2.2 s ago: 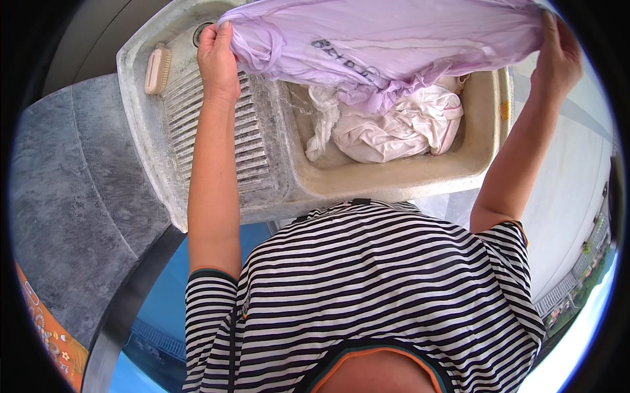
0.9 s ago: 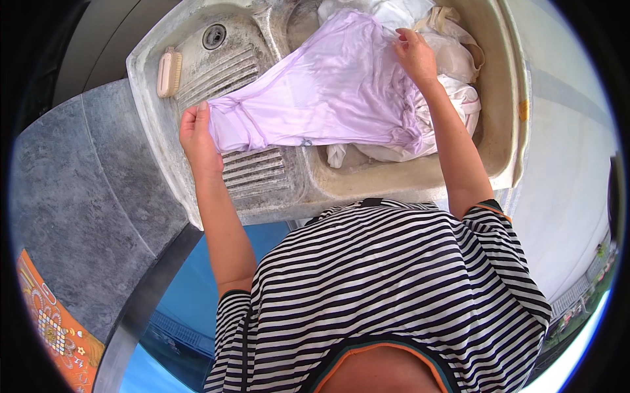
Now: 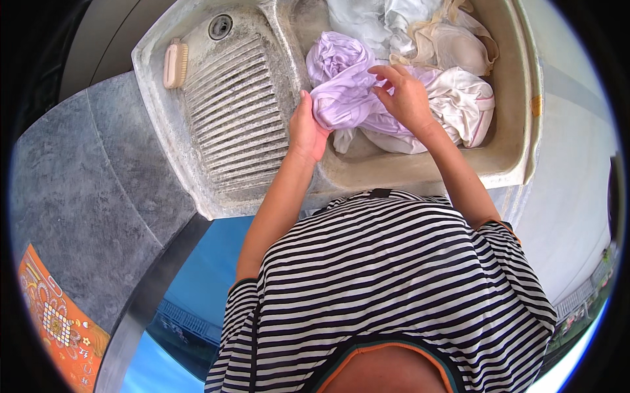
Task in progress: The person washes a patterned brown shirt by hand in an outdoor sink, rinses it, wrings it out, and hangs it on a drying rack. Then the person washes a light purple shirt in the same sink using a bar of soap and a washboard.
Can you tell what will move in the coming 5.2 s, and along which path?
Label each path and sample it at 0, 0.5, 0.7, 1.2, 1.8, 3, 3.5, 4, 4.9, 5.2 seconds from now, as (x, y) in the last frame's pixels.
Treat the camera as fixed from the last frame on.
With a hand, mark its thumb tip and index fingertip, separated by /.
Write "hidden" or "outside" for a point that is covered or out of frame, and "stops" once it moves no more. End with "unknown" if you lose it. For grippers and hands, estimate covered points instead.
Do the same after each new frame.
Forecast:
light purple shirt with black lettering: (352, 88) (367, 91) (358, 101) (365, 89) (336, 95) (366, 61) (360, 66) (383, 57) (390, 93) (378, 68)
left hand: (305, 90)/(326, 87) (338, 110)/(333, 103) (319, 101)/(325, 105) (328, 106)/(331, 110) (229, 106)/(247, 93) (310, 92)/(296, 81) (341, 81)/(349, 66) (394, 112)/(362, 68) (356, 111)/(344, 95) (320, 91)/(317, 82)
right hand: (372, 92)/(369, 80) (372, 27)/(366, 18) (357, 65)/(360, 61) (354, 114)/(358, 117) (445, 89)/(451, 89) (447, 8)/outside (363, 86)/(357, 81) (337, 52)/(327, 4) (373, 63)/(356, 61) (472, 21)/(456, 18)

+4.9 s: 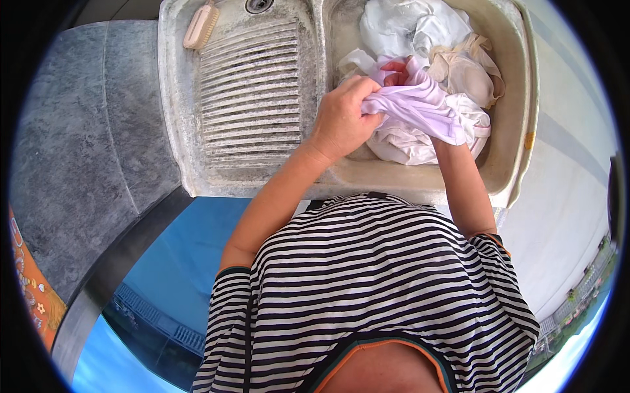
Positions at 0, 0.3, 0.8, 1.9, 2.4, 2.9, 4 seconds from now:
light purple shirt with black lettering: (413, 100) (411, 75) (403, 72) (406, 99) (327, 60) (170, 79) (257, 98)
left hand: (381, 108)/(375, 91) (353, 83)/(347, 76) (376, 75)/(373, 65) (420, 166)/(422, 146) (173, 43)/(201, 25) (127, 163)/(130, 145) (233, 158)/(219, 152)
right hand: (405, 71)/(386, 66) (497, 58)/(484, 53) (454, 71)/(451, 65) (397, 103)/(390, 78) (427, 4)/outside unknown

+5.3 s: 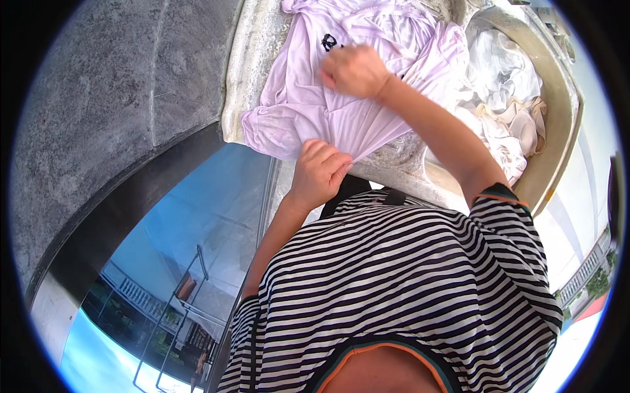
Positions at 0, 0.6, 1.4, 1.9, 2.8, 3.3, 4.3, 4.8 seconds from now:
light purple shirt with black lettering: (349, 93) (349, 62) (369, 54) (361, 72) (336, 81) (342, 83) (346, 70) (343, 77)
left hand: (350, 166)/(348, 163) (348, 155)/(344, 147) (334, 142)/(331, 135) (330, 166)/(321, 160) (295, 158)/(282, 168) (314, 165)/(305, 173) (302, 131)/(288, 144) (305, 120)/(290, 107)
right hand: (322, 65)/(339, 63) (422, 34)/(430, 45) (326, 88)/(341, 91) (326, 115)/(342, 116) (352, 66)/(368, 77) (294, 98)/(314, 99) (287, 108)/(303, 101) (339, 26)/(350, 17)

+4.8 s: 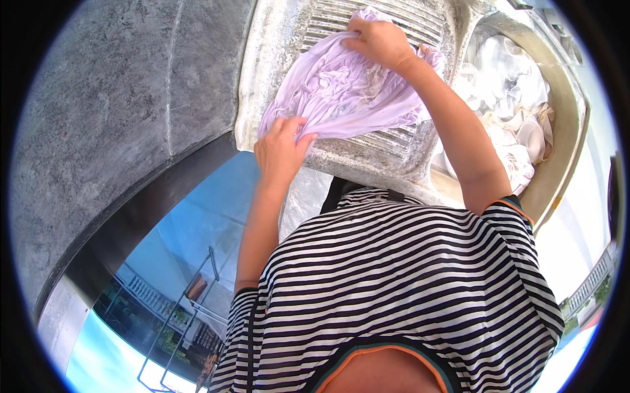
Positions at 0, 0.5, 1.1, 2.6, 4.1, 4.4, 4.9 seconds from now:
light purple shirt with black lettering: (349, 88) (313, 19) (355, 51) (368, 62) (377, 87) (382, 91) (376, 97)
left hand: (314, 132)/(299, 119) (268, 86)/(260, 76) (353, 137)/(351, 122) (345, 113)/(343, 109) (337, 131)/(321, 123) (382, 106)/(356, 62) (388, 107)/(355, 62)

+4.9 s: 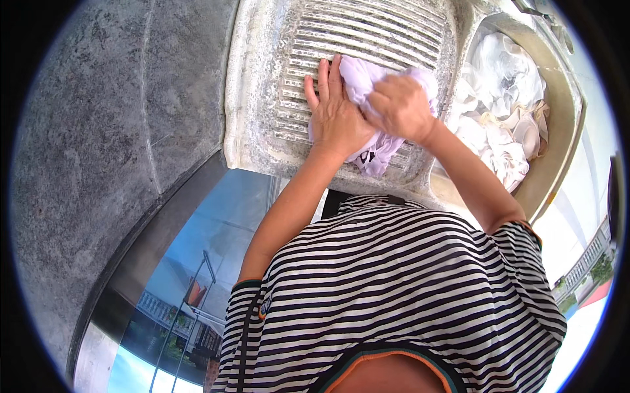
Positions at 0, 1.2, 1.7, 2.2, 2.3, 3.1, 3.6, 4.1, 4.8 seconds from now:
light purple shirt with black lettering: (372, 103) (382, 81) (369, 92) (359, 54) (368, 60) (365, 72) (370, 71) (372, 77) (366, 82)
left hand: (385, 113)/(348, 66) (334, 132)/(324, 128) (290, 131)/(275, 126) (207, 169)/(183, 153) (281, 157)/(260, 139) (345, 171)/(342, 165) (343, 109)/(329, 96) (331, 181)/(326, 176) (359, 105)/(353, 97)
right hand: (360, 94)/(372, 86) outside/(391, 1) (404, 0)/(418, 4) unknown

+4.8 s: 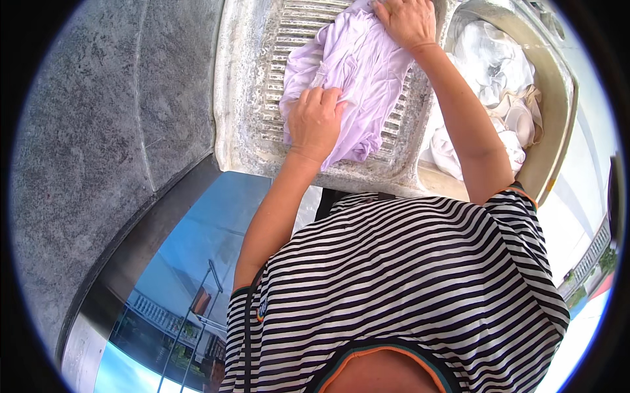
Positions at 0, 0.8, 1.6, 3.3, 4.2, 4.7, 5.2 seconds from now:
light purple shirt with black lettering: (349, 81) (338, 83) (326, 97) (322, 13) (328, 79) (335, 69) (336, 69)
yellow bar of soap: hidden hidden hidden hidden hidden (452, 5) outside
left hand: (344, 103)/(337, 96) (295, 154)/(283, 146) (205, 194)/(218, 213) (225, 162)/(209, 156) (338, 144)/(329, 135) (335, 138)/(328, 130) (335, 138)/(327, 127)
right hand: (372, 11)/(385, 13) (315, 61)/(335, 64) (345, 9)/(363, 15) unknown

